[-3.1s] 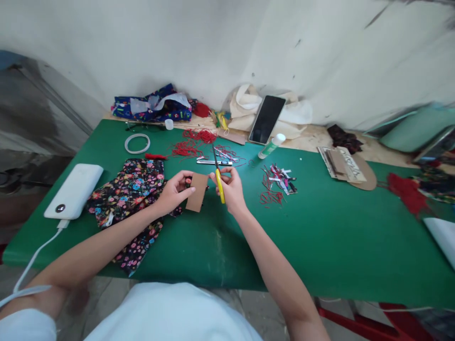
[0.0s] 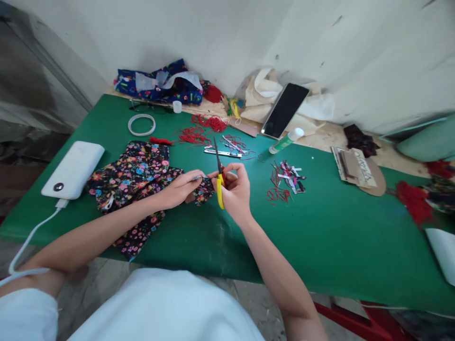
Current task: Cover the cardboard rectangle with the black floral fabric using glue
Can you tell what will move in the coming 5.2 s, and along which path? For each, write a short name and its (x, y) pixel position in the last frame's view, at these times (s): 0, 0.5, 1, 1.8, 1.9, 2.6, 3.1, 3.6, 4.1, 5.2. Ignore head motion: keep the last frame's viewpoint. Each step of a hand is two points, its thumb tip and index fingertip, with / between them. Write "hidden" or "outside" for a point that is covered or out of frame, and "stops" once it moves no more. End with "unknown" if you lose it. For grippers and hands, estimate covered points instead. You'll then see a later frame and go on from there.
scissors with yellow and red handles: (220, 177) (216, 179) (224, 179) (216, 188) (216, 189) (218, 189) (222, 184) (222, 183) (228, 188) (223, 191)
small black floral fabric piece: (203, 190) (193, 186) (187, 172) (183, 169) (183, 169) (184, 170) (193, 189) (194, 189) (186, 176) (183, 177)
left hand: (209, 176)/(208, 184) (209, 179)/(201, 187) (205, 174)/(200, 178) (204, 166)/(198, 170) (204, 167)/(199, 171) (202, 170)/(199, 170) (214, 187)/(201, 185) (216, 191)/(206, 190) (204, 173)/(201, 173) (199, 174)/(198, 175)
right hand: (207, 180)/(226, 173) (202, 183)/(222, 176) (208, 181)/(231, 177) (203, 195)/(223, 186) (203, 196)/(224, 189) (205, 196)/(227, 191) (204, 186)/(221, 182) (205, 186)/(220, 181) (210, 196)/(230, 185) (209, 198)/(230, 195)

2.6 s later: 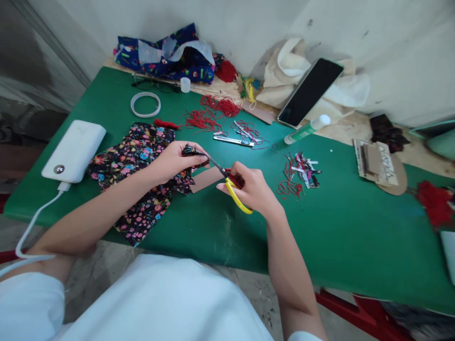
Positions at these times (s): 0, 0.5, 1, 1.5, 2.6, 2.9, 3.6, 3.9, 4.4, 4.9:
scissors with yellow and red handles: (228, 180) (234, 175) (234, 174) (240, 180) (234, 182) stops
small black floral fabric piece: (193, 157) (201, 178) (202, 179) (195, 164) (191, 165) (191, 167) (190, 168) stops
left hand: (212, 158)/(208, 158) (225, 178)/(209, 175) (227, 182)/(215, 180) (215, 162)/(211, 161) (209, 162)/(207, 163) stops
right hand: (214, 186)/(237, 182) (214, 176)/(232, 172) (216, 176)/(232, 172) (220, 187)/(242, 176) (219, 189)/(241, 187) (218, 188)/(240, 189) stops

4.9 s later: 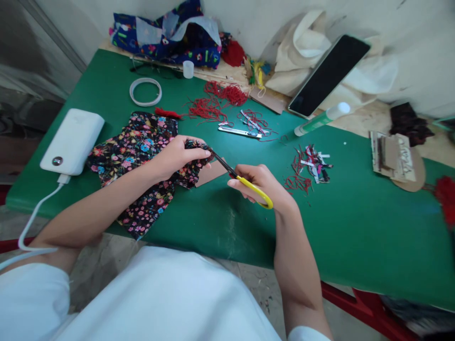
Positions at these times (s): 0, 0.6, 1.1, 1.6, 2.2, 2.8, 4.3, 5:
left hand: (215, 155)/(209, 157) (218, 155)/(212, 158) (219, 163)/(211, 164) (218, 164)/(212, 165) (218, 159)/(213, 167) (216, 163)/(212, 169) (218, 160)/(215, 170) (218, 165)/(217, 173)

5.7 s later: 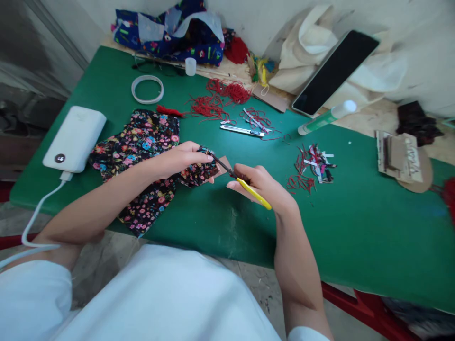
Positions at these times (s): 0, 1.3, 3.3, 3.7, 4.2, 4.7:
scissors with yellow and red handles: (237, 178) (237, 179) (236, 178) (236, 178) (250, 159) (244, 151)
left hand: (220, 164)/(217, 173) (217, 164)/(218, 175) (213, 161)/(199, 169) (215, 163)/(200, 170) (214, 156)/(212, 167) (206, 175)/(196, 170)
right hand: (224, 183)/(242, 185) (223, 184)/(242, 184) (221, 189)/(242, 183) (221, 185)/(241, 184) (245, 159)/(260, 160) (250, 156)/(249, 149)

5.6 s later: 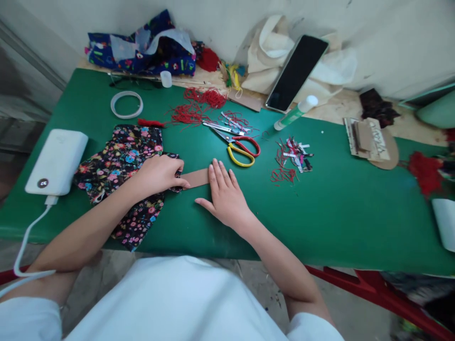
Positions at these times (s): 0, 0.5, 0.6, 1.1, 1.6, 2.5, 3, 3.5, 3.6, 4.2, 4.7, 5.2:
brown cardboard rectangle: (196, 178) (198, 167) (197, 162) (190, 141) (182, 144) (182, 144) (182, 144) (192, 145) (194, 144) (234, 166) (236, 158) (236, 158)
small black floral fabric piece: (174, 173) (174, 174) (173, 170) (175, 146) (225, 161) (238, 160) (225, 174) (223, 177) (223, 177) (223, 177) (223, 177) (219, 170)
left hand: (191, 182)/(176, 175) (190, 172)/(173, 172) (188, 167)/(170, 167) (196, 143)/(184, 148) (233, 147)/(234, 145) (228, 153)/(247, 155) (223, 204)/(241, 210) (184, 155)/(182, 142) (188, 154)/(184, 141) (228, 168)/(228, 165) (216, 157)/(213, 156) (217, 154)/(214, 157)
right hand: (194, 199)/(209, 165) (265, 178)/(281, 155) (259, 180)/(270, 154) (254, 174)/(250, 168) (239, 153)/(234, 154) (242, 158)/(237, 157) (233, 174)/(225, 167) (225, 178)/(218, 164) (227, 174)/(221, 162) (238, 162)/(234, 161) (236, 161)/(233, 158) (233, 152)/(231, 153)

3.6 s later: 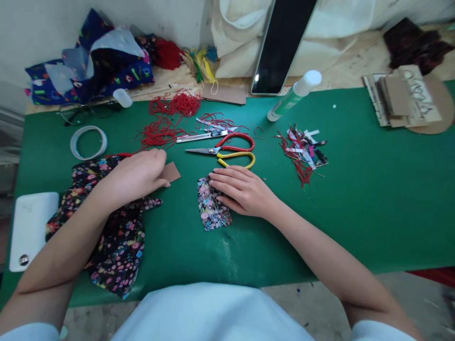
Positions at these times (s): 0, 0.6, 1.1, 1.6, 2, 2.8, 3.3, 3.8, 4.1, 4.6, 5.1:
brown cardboard rectangle: (169, 173) (216, 202) (215, 195) (215, 195) (215, 195) (212, 189) (210, 189) (208, 190) stops
small black floral fabric piece: (213, 204) (213, 204) (213, 204) (205, 200) (201, 197) stops
left hand: (169, 182)/(158, 172) (215, 195)/(215, 188) (201, 179)/(198, 176) (201, 175)/(199, 177) (197, 171)/(199, 169) (199, 186)/(213, 169) (198, 185)/(213, 167) (197, 186)/(213, 169) (197, 186)/(212, 169) (198, 182)/(213, 169) (197, 175)/(211, 169)
right hand: (217, 198)/(207, 185) (227, 182)/(222, 180) (225, 181)/(220, 176) (219, 168)/(218, 168) (230, 174)/(230, 162) (220, 200)/(221, 183) (215, 215)/(219, 177) (213, 216)/(216, 179) (213, 216)/(215, 180) (213, 219)/(206, 187) (219, 214)/(204, 191)

